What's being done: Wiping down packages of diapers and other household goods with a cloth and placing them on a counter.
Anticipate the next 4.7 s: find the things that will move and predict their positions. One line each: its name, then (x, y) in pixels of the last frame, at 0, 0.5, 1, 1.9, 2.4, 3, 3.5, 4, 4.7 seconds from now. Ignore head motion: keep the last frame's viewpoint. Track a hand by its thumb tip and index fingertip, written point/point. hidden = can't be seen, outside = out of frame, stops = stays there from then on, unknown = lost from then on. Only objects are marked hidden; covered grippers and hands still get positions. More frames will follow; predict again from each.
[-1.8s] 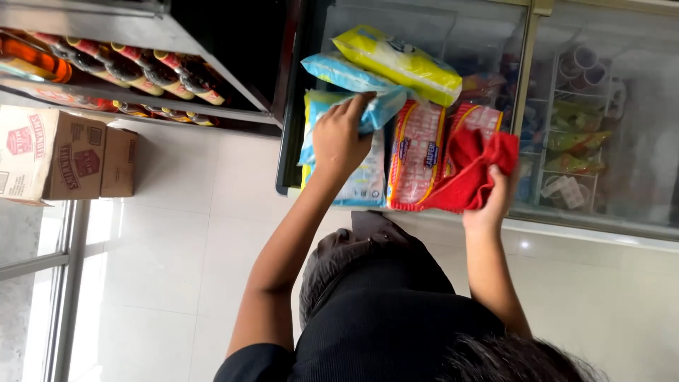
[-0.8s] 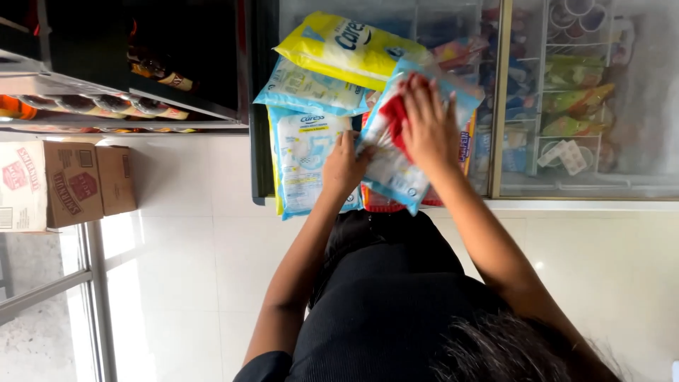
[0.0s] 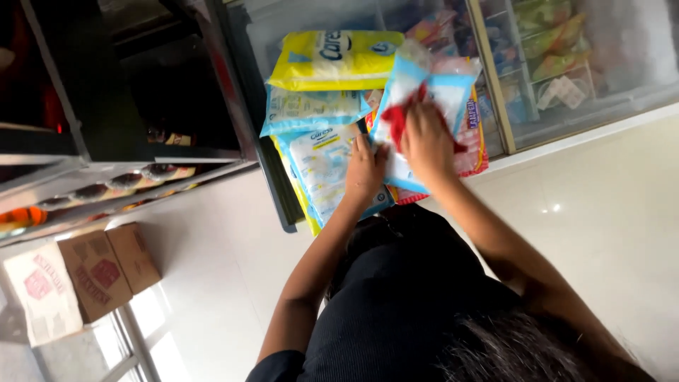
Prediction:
red cloth: (403, 120) (464, 184) (480, 223) (454, 177) hidden hidden (429, 137) (408, 162) (430, 154)
light blue Caress diaper pack: (422, 117) (410, 173) (454, 147) (460, 172) (448, 143) (443, 148) (419, 145) (395, 154) (404, 178)
left hand: (384, 148)/(366, 135) (389, 190)/(382, 175) (466, 229)/(468, 211) (437, 238)/(444, 219) (423, 236)/(421, 214) (418, 217)/(417, 206) (380, 171)/(366, 156) (373, 181)/(363, 174) (374, 182)/(365, 174)
right hand: (407, 130)/(414, 102) (470, 184)/(474, 160) (478, 206)/(493, 156) (446, 187)/(479, 129) unknown

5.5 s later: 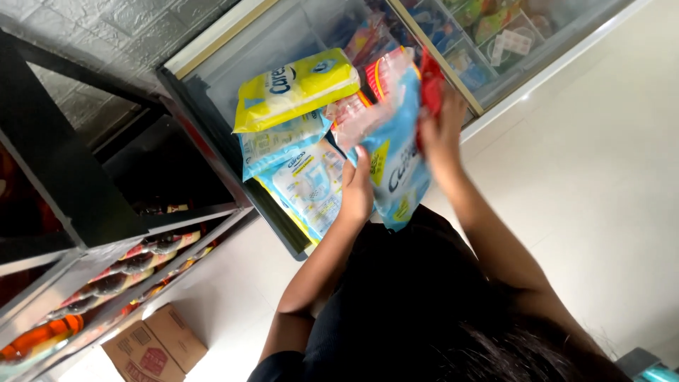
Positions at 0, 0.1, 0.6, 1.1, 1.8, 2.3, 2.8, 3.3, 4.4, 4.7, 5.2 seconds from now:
red cloth: (430, 93) (453, 120) (462, 102) (445, 117) (437, 132) (534, 42) (435, 79) (314, 126) (396, 204) (364, 256) (506, 223)
light blue Caress diaper pack: (390, 149) (403, 156) (425, 69) (393, 119) (346, 97) outside (510, 252) stops
light blue Caress diaper pack: (306, 191) (306, 191) (306, 191) (306, 191) (306, 191) (306, 191) (330, 109) (302, 124) (353, 310) (321, 269) (401, 274)
left hand: (359, 148)/(371, 139) (346, 150)/(359, 138) (369, 146)/(344, 107) (379, 161)/(370, 153) (349, 152)/(316, 133) (417, 105)/(433, 65) (326, 134)/(296, 128) (341, 154)/(308, 122) (362, 221)/(357, 186) (340, 216)/(329, 181) (320, 220)/(348, 186)
right hand: (422, 114)/(431, 91) (454, 107)/(442, 97) (432, 141)/(451, 105) (425, 147)/(437, 120) (432, 140)/(438, 116) (542, 65)/(550, 35) (446, 90)/(454, 69) (332, 149)/(320, 97) (393, 195)/(399, 163) (364, 254)/(364, 216) (506, 212)/(477, 168)

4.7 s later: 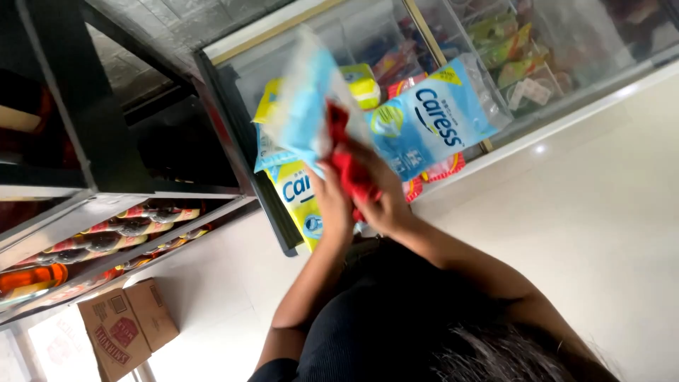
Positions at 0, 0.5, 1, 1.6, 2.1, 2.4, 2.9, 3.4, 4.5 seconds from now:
red cloth: (350, 164) (461, 147) (368, 189) (383, 139) (378, 146) (493, 119) (392, 165) (335, 187) (382, 164)
light blue Caress diaper pack: (316, 117) (369, 136) (341, 113) (388, 169) (384, 173) (407, 183) (385, 204) (345, 151) (397, 111)
left hand: (329, 164)/(317, 145) (311, 171)/(333, 152) (339, 160)/(302, 136) (373, 183)/(360, 160) (366, 179)/(346, 152) (390, 199)/(364, 150) (379, 192)/(366, 166) (314, 185)/(296, 163) (372, 173)/(357, 155)
right hand: (352, 186)/(348, 149) (465, 150)/(438, 125) (380, 197)/(366, 177) (381, 169)/(376, 134) (371, 178)/(374, 137) (480, 135)/(493, 97) (390, 150)/(394, 140) (344, 205)/(335, 180) (374, 187)/(374, 157)

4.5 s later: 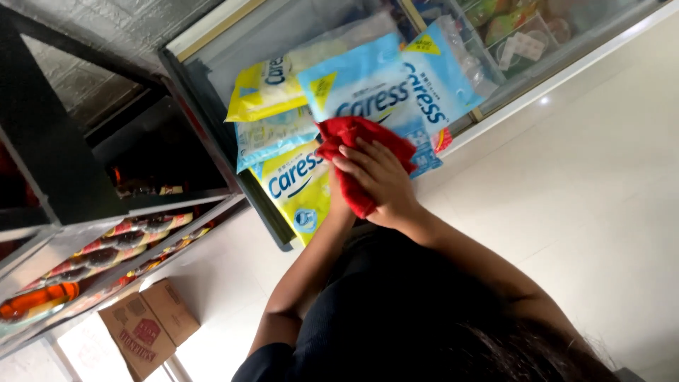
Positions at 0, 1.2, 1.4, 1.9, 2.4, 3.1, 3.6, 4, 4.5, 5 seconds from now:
red cloth: (361, 157) (503, 132) (533, 119) (439, 130) (409, 142) (377, 166) (445, 194) (445, 268) (463, 324) (417, 369)
light blue Caress diaper pack: (366, 106) outside (418, 39) (455, 104) stops
light blue Caress diaper pack: (274, 139) (274, 139) (274, 139) (274, 139) (329, 113) (371, 84) (485, 156) (567, 317) (540, 368) outside
left hand: (357, 160)/(343, 138) (305, 59)/(293, 27) (335, 87)/(337, 69) (315, 104)/(311, 95) (345, 140)/(345, 112) (376, 157)/(358, 124) (424, 213)/(423, 161) (459, 253)/(479, 196) (491, 280)/(502, 260) (428, 354)/(445, 341)
right hand: (353, 181)/(350, 151) (495, 126)/(499, 112) (535, 106)/(535, 94) (429, 136)/(444, 113) (406, 149)/(417, 131) (369, 201)/(377, 167) (429, 218)/(448, 178) (425, 281)/(460, 255) (433, 328)/(483, 314) (425, 377)/(439, 357)

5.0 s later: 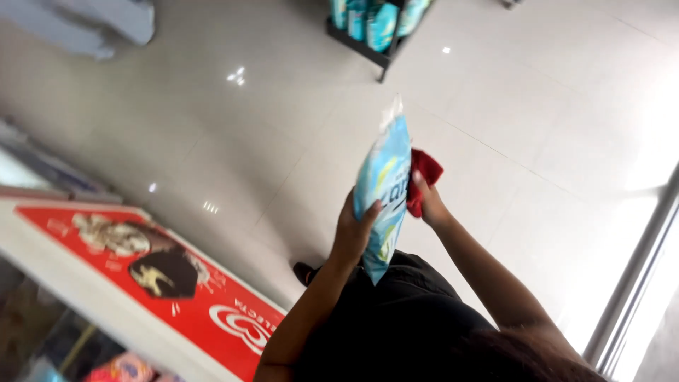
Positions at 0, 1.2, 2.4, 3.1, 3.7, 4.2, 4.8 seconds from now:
red cloth: (422, 178) (355, 151) (333, 126) (258, 155) (247, 165) (293, 116) (239, 46)
light blue Caress diaper pack: (384, 191) (331, 140) (260, 158) (234, 170) (213, 193) (205, 124) (150, 166)
left hand: (379, 201)/(370, 182) (336, 165)/(330, 146) (229, 189)/(225, 167) (249, 162)/(238, 148) (252, 207)/(252, 188) (217, 208)/(221, 177) (238, 232)/(195, 267)
right hand: (420, 173)/(404, 163) (372, 173)/(358, 149) (323, 155)/(298, 131) (268, 187)/(252, 157) (265, 197)/(233, 167) (269, 124)/(253, 107) (245, 101)/(224, 113)

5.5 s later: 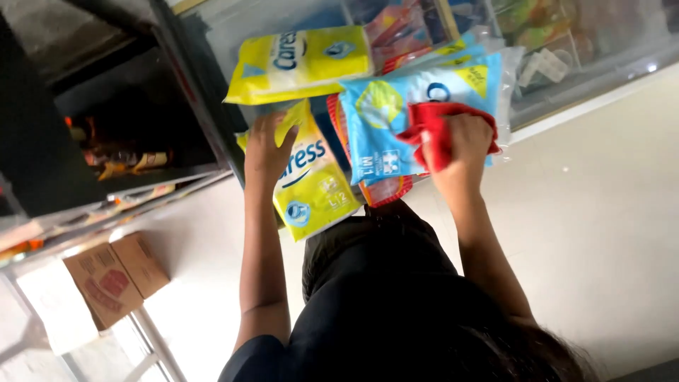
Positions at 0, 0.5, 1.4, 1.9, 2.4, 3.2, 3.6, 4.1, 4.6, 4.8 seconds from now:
red cloth: (443, 132) (408, 141) (367, 107) (392, 103) (404, 115) (418, 148) (331, 184) (327, 187) (341, 199) (348, 169)
yellow Caress diaper pack: (302, 170) (356, 145) (344, 155) (352, 148) (338, 138) (359, 130) (319, 128) (326, 141) (273, 95) (272, 100)
left hand: (299, 132)/(283, 113) (336, 151)/(315, 150) (335, 198)/(291, 150) (334, 200)/(295, 149) (305, 191)/(275, 145) (321, 167)/(291, 133) (274, 162)/(296, 132) (288, 190)/(309, 151) (274, 157)/(256, 138) (306, 151)/(249, 136)
right hand: (424, 134)/(439, 117) (386, 160)/(419, 123) (341, 159)/(345, 109) (355, 137)/(361, 96) (372, 142)/(395, 93) (385, 164)/(395, 139) (323, 233)/(312, 187) (316, 229)/(307, 178) (339, 228)/(327, 201) (346, 192)/(357, 146)

